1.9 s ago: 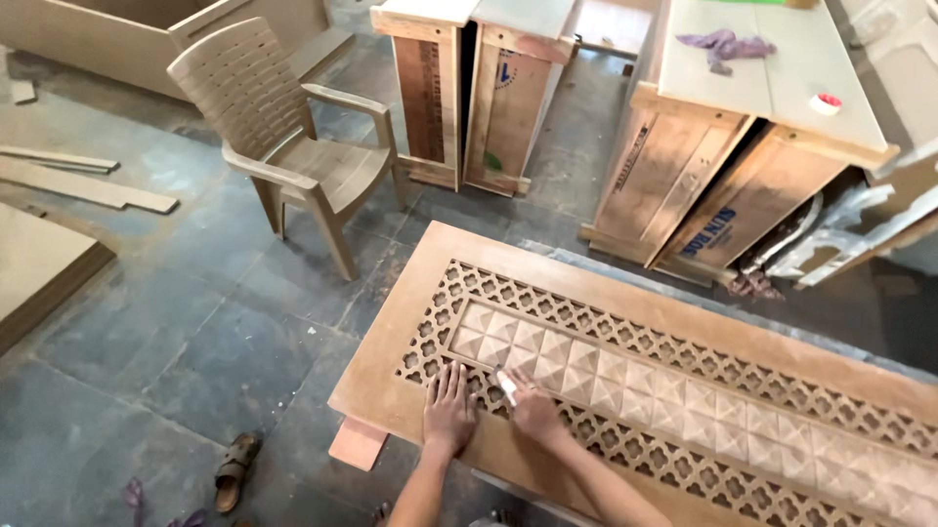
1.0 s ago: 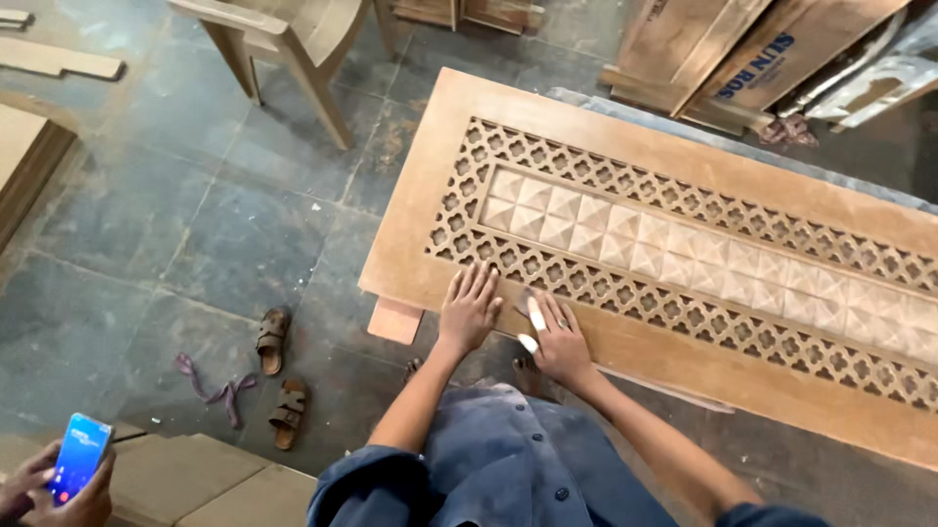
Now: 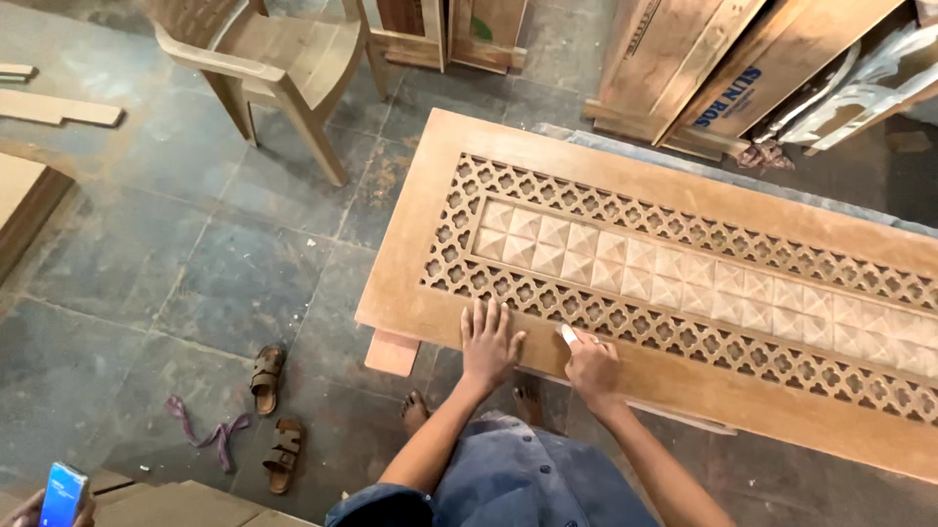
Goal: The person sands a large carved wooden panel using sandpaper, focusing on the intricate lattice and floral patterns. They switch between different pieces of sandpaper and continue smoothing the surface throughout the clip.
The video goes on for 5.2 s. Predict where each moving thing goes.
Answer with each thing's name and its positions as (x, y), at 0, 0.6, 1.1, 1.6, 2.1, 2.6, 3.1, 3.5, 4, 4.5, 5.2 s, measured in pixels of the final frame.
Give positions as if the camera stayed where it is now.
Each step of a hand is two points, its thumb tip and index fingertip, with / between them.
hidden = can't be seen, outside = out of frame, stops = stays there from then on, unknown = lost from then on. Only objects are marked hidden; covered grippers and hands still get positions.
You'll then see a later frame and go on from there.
worn grey-purple sandpaper piece: hidden hidden hidden (587, 110) outside hidden hidden hidden hidden hidden hidden
left hand: (522, 335)/(502, 306) (523, 317)/(507, 301) (525, 324)/(506, 302) (655, 388)/(678, 322) (739, 396)/(793, 314) (594, 312)/(590, 284) (528, 326)/(515, 306) (522, 322)/(516, 305) (518, 327)/(513, 305) stops
right hand: (576, 358)/(568, 331) (568, 349)/(564, 333) (569, 317)/(566, 304) (617, 114)/(606, 94) outside (633, 198)/(628, 194) (572, 335)/(561, 313) (576, 346)/(568, 326) (564, 336)/(550, 316) (565, 331)/(555, 318) (563, 326)/(552, 312)

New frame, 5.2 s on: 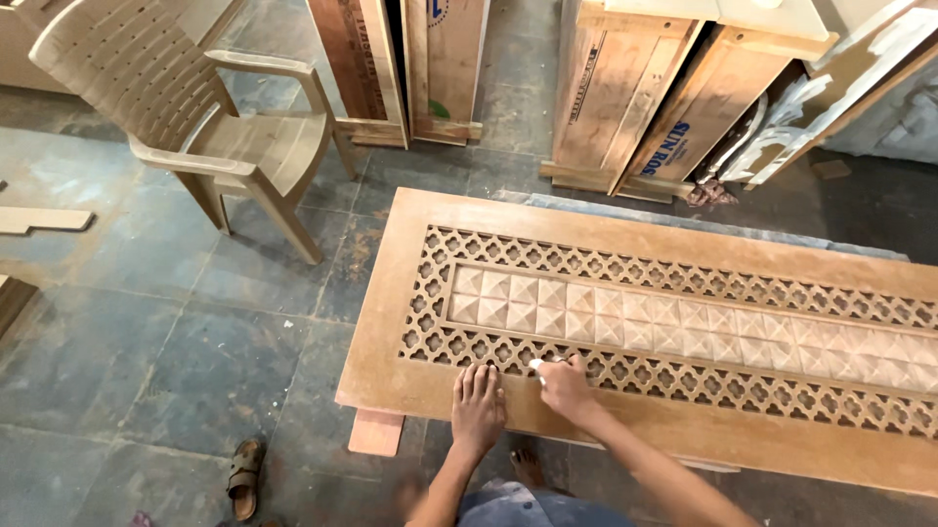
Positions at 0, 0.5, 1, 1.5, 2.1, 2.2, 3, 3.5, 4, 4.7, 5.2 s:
worn grey-purple sandpaper piece: hidden hidden hidden (574, 318) (574, 341) (584, 346) (575, 343) (513, 336) hidden hidden (358, 398)
left hand: (499, 392)/(491, 368) (498, 391)/(491, 366) (502, 389)/(487, 367) (523, 359)/(508, 340) (545, 339)/(526, 323) (551, 350)/(529, 329) (549, 343)/(533, 326) (526, 338)/(522, 319) (392, 379)/(376, 366) (357, 426)/(332, 426) (358, 404)/(354, 405)
right hand: (544, 384)/(531, 371) (543, 382)/(536, 378) (550, 373)/(542, 359) (584, 303)/(579, 287) (591, 317)/(583, 301) (593, 316)/(587, 300) (597, 324)/(584, 307) (525, 313)/(513, 310) (416, 361)/(405, 361) (381, 413)/(373, 411) (336, 364)/(326, 359)

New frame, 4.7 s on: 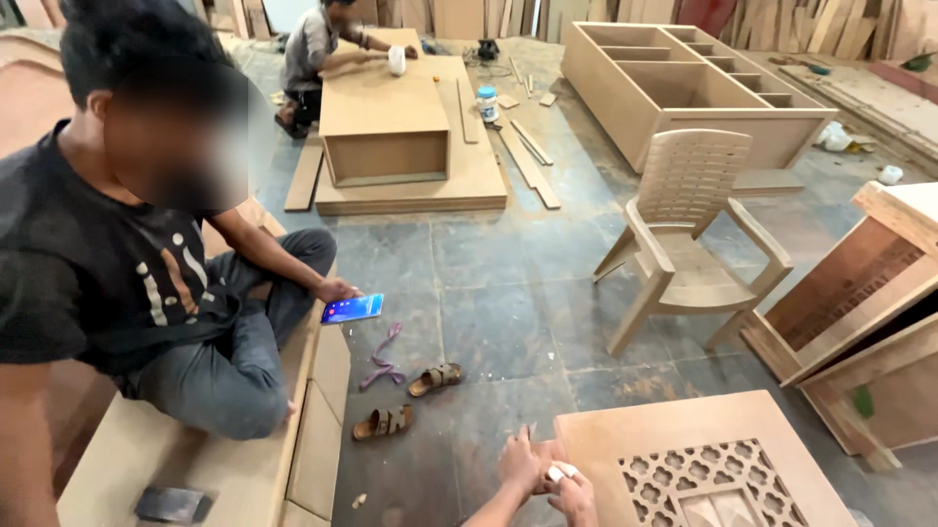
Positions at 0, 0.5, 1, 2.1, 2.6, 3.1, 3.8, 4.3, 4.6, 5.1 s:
left hand: (537, 444)/(527, 422) (551, 437)/(545, 435) (548, 447)/(545, 442) (561, 468)/(561, 442) (539, 466)/(545, 454) (542, 418)/(544, 415) (581, 472)/(593, 443) stops
right hand: (550, 463)/(547, 455) (579, 402)/(576, 393) (598, 363)/(593, 353) unknown

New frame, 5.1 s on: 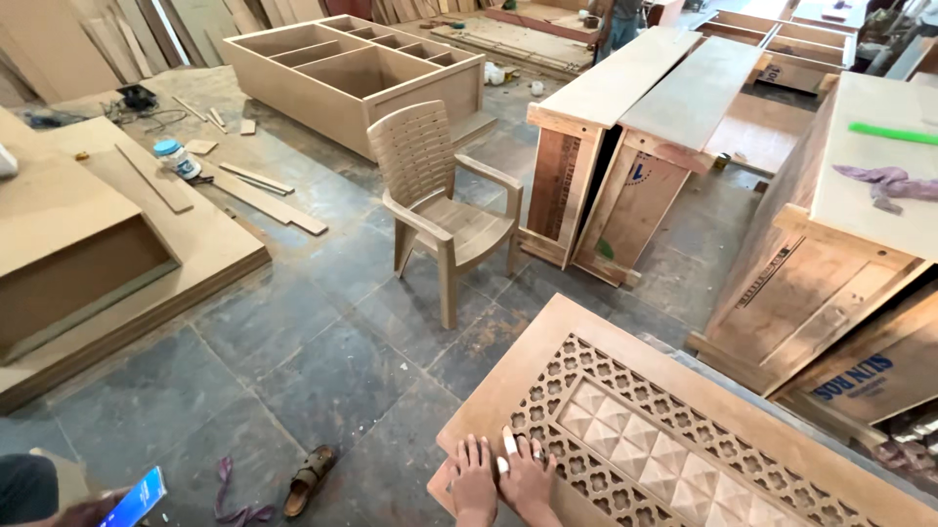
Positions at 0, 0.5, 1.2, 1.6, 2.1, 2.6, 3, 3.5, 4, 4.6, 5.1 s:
left hand: (488, 469)/(481, 434) (484, 458)/(478, 425) (485, 469)/(481, 434) (481, 472)/(480, 438) (483, 477)/(480, 441) (483, 476)/(481, 440) (484, 476)/(481, 441) (485, 476)/(482, 441) (485, 477)/(482, 441) outside/(375, 522) outside
right hand: (504, 462)/(511, 430) (501, 465)/(510, 430) (494, 463)/(505, 427) (498, 469)/(509, 434) (498, 472)/(509, 438) (498, 472)/(509, 437) (497, 472)/(508, 437) (497, 472)/(508, 436) (498, 471)/(509, 436) outside/(418, 499) outside

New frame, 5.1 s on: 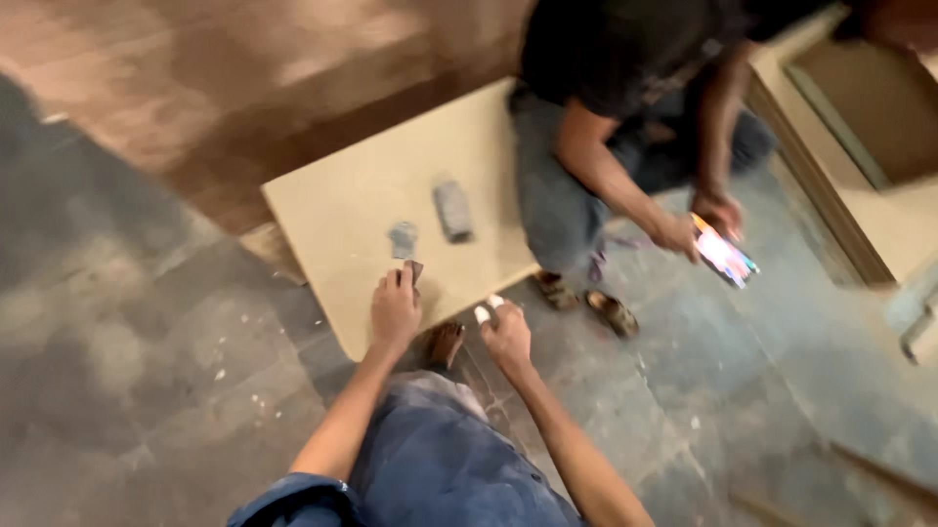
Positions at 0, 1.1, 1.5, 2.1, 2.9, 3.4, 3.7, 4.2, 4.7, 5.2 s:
worn grey-purple sandpaper piece: (413, 272) (368, 269) (368, 269) (368, 269) (368, 269) hidden hidden hidden hidden hidden
folded blue-grey sandpaper piece: hidden (443, 218) (435, 224) (403, 272) (120, 432) outside outside outside outside outside
creased blue-grey sandpaper sheet: hidden (457, 215) (470, 213) (444, 259) (119, 415) outside outside outside outside outside
left hand: (418, 292)/(412, 265) (446, 229)/(443, 225) (424, 236)/(425, 232) (396, 289)/(382, 271) (98, 430)/(97, 426) outside outside outside outside outside
right hand: (482, 317)/(493, 301) (463, 233)/(460, 216) (472, 220)/(477, 201) (449, 268)/(449, 250) (116, 416)/(91, 395) outside outside outside outside outside

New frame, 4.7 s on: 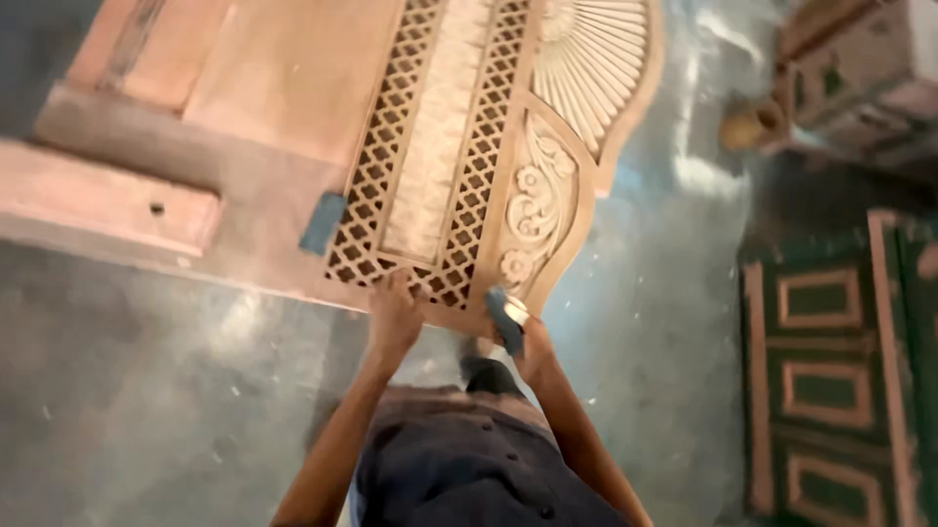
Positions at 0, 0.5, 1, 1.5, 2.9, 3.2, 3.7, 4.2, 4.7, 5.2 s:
creased blue-grey sandpaper sheet: (504, 319) (488, 284) (463, 287) (449, 271) (496, 228) (499, 236) (500, 249) stops
left hand: (423, 294)/(413, 276) (484, 288)/(483, 279) (462, 273)/(468, 274) (451, 261)/(454, 262) (475, 249)/(481, 244) (474, 251)/(474, 245) (474, 243)/(477, 247) (470, 247)/(480, 248) (469, 245)/(475, 240) (465, 244)/(471, 241)
right hand: (512, 311)/(498, 299) (500, 284)/(484, 281) (477, 280)/(460, 277) (464, 267)/(445, 263) (495, 218)/(477, 223) (500, 228)/(477, 228) (485, 237)/(472, 238) stops

